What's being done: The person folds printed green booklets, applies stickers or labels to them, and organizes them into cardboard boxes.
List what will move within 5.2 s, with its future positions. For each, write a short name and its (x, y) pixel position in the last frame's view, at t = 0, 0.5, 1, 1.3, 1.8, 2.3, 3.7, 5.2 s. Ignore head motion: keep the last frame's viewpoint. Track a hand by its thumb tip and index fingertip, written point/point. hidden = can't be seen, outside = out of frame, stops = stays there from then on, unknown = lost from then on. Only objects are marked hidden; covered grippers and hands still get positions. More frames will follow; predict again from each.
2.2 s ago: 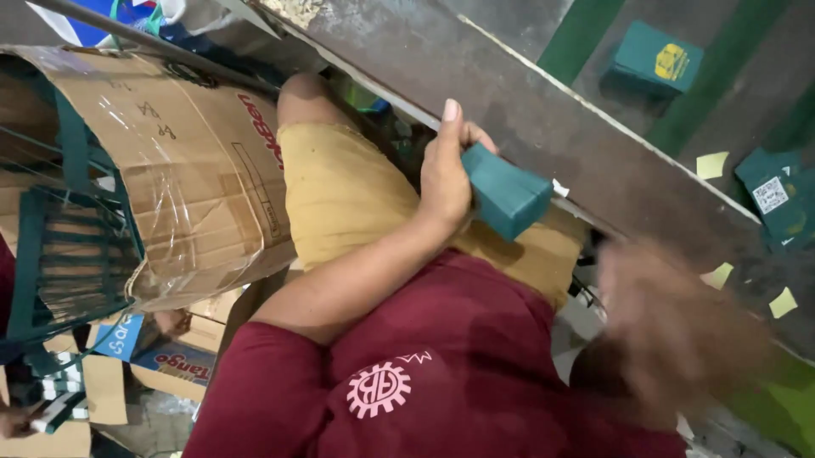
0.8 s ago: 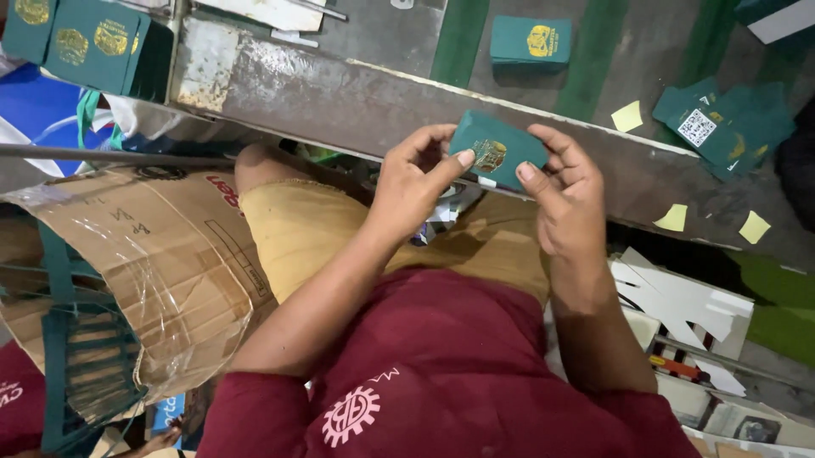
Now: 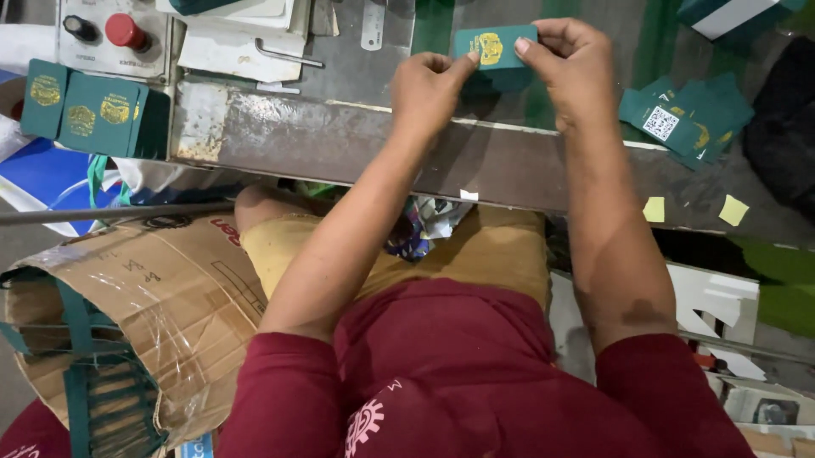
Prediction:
stack of green cards: (495, 48) (499, 56) (544, 61) stops
yellow and white adhesive paper strip: hidden hidden hidden hidden hidden hidden (433, 125) (403, 122)
left hand: (475, 56)/(453, 77) (476, 66)/(452, 81) (465, 263)/(462, 258) (442, 263)/(436, 260) (448, 250)/(436, 250) (448, 250)/(435, 247) (437, 224)/(436, 225) (445, 232)/(440, 229)
right hand: (521, 47)/(529, 29) (524, 54)/(533, 33) (745, 243)/(729, 241) (669, 295)/(670, 289) (651, 273)/(654, 245) (665, 247)/(665, 235) (452, 205)/(460, 198) (449, 218)/(458, 194)

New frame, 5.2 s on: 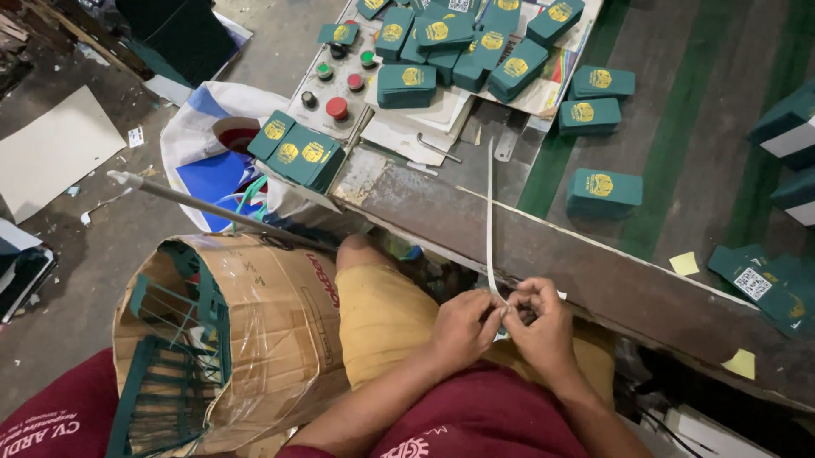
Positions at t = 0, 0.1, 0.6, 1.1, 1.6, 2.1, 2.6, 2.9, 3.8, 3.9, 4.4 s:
yellow and white adhesive paper strip: (490, 216) (485, 218) (485, 214) (521, 212) (511, 220) (496, 214) (501, 226) (504, 230) (492, 240) (493, 239) (496, 200)
small yellow backing paper piece: hidden hidden hidden hidden hidden (508, 294) (521, 288) (525, 292) (571, 296) (564, 304) hidden
left hand: (503, 311)/(500, 307) (503, 311)/(500, 306) (502, 306)/(500, 300) (497, 298)/(491, 294) (493, 304)/(487, 300) (493, 302)/(487, 301) (493, 302)/(489, 301) (499, 305)/(496, 301) (488, 262)/(488, 283) (482, 257)/(482, 283) (489, 229)/(483, 233)
right hand: (504, 307)/(518, 288) (505, 307)/(520, 289) (510, 302)/(521, 293) (505, 299)/(514, 288) (515, 295)/(511, 285) (508, 293)/(509, 282) (514, 286)/(513, 279) (515, 287)/(515, 281) (581, 293)/(589, 289) (571, 296)/(580, 293) (632, 256)/(637, 245)

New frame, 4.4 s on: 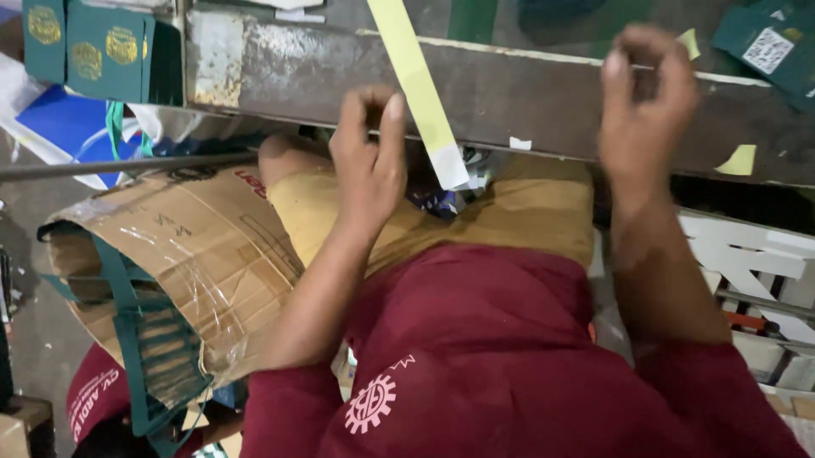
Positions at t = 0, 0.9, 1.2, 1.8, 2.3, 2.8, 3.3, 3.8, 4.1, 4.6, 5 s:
stack of green cards: hidden outside outside outside outside (514, 114) (435, 105) (429, 99) (428, 100) (423, 95) (416, 93)
second stack of green cards: (560, 10) outside outside outside outside (497, 76) (423, 72) (424, 67) (424, 69) (420, 59) (413, 56)
yellow and white adhesive paper strip: (416, 83) (416, 83) (416, 83) (416, 83) (410, 39) (438, 140) stops
single green card: hidden hidden hidden hidden outside outside (566, 1) (561, 15) (561, 16) (554, 9) (446, 122)
left hand: (396, 98)/(393, 105) outside outside outside (453, 100)/(439, 69) (494, 158)/(465, 42) (428, 146)/(404, 65) (426, 142)/(402, 61) (427, 141)/(401, 58) (425, 134)/(385, 43) (432, 146)/(385, 39)
right hand: (609, 63)/(616, 42) outside outside outside outside (521, 144)/outside (577, 16)/outside (574, 38)/outside (574, 42)/outside (565, 43)/(573, 3) (468, 129)/(466, 113)

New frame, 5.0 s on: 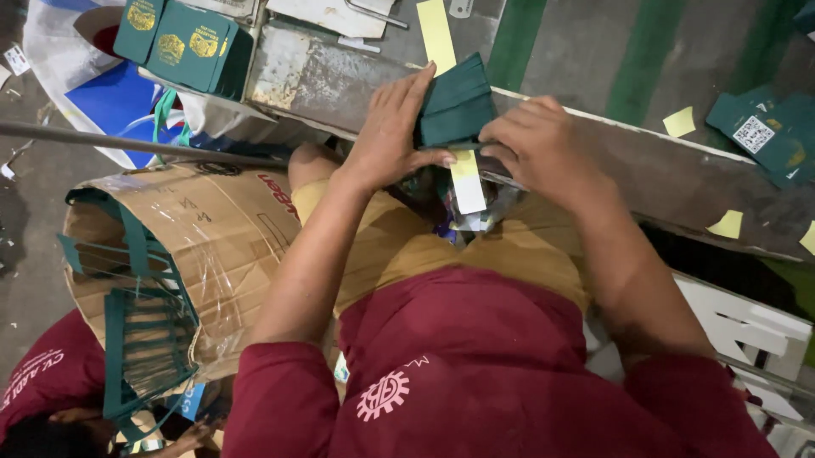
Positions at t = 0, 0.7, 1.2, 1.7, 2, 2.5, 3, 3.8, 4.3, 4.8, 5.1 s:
stack of green cards: (456, 111) (451, 114) (452, 115) (451, 110) (446, 111) (450, 105) (451, 102) (453, 99) (454, 96) (453, 96) (449, 171)
yellow and white adhesive paper strip: (462, 163) (462, 163) (462, 163) (462, 163) (462, 163) (462, 163) (462, 163) (462, 163) (462, 163) (458, 151) (418, 74)
left hand: (454, 165)/(431, 62) (454, 166)/(427, 67) (449, 151)/(403, 52) (444, 146)/(401, 65) (451, 147)/(411, 69) (445, 142)/(393, 76) (444, 137)/(394, 75) (442, 133)/(399, 74) (446, 133)/(400, 70) (443, 138)/(407, 66) (435, 211)/(397, 135)
right hand: (490, 155)/(492, 139) (463, 151)/(472, 116) (453, 155)/(484, 44) (455, 148)/(476, 55) (450, 150)/(471, 56) (452, 142)/(485, 50) (453, 140)/(486, 51) (460, 133)/(488, 52) (464, 135)/(487, 46) (466, 139)/(483, 47) (457, 217)/(463, 124)

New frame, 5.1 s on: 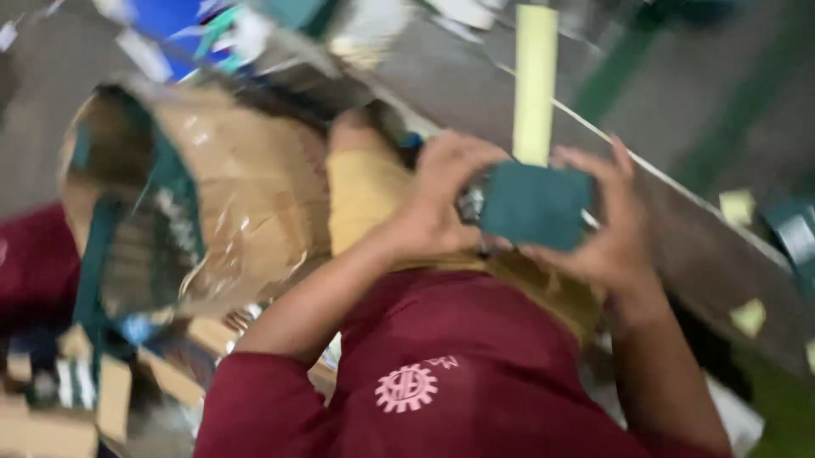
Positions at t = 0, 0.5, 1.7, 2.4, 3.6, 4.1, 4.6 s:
stack of green cards: (535, 206) (508, 259) (456, 271) (449, 257) (549, 206) (549, 90) (552, 90)
yellow and white adhesive paper strip: (534, 102) (522, 170) (503, 204) (574, 194) (595, 150) (534, 140) (534, 140)
left hand: (504, 238)/(501, 155) (477, 314)/(451, 229) (435, 253)/(433, 275) (426, 260)/(445, 267) (494, 244)/(480, 207) (537, 97)/(491, 53) (546, 87)/(507, 63)
right hand: (521, 251)/(568, 167) (519, 287)/(516, 220) (494, 274)/(482, 259) (571, 193)/(562, 170) (617, 176)/(604, 148) (590, 91)/(577, 73) (593, 89)/(578, 95)

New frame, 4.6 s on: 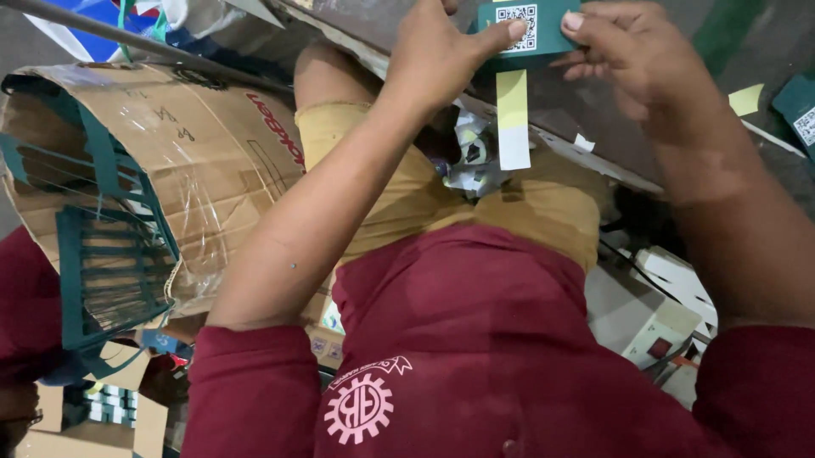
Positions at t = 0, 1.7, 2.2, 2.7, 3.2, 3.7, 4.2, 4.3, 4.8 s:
stack of green cards: (527, 31) (526, 41) (540, 34) (544, 21) (518, 17) (520, 12) (533, 20) (530, 24) (538, 17)
yellow and white adhesive paper strip: (511, 95) (511, 95) (511, 95) (511, 95) (500, 85) (503, 78) (508, 89) (507, 93) (507, 83)
right hand: (576, 23)/(559, 33) (575, 35)/(577, 19) (576, 37)/(571, 22) outside outside (551, 31)/(526, 19) (557, 41)/(529, 27) stops

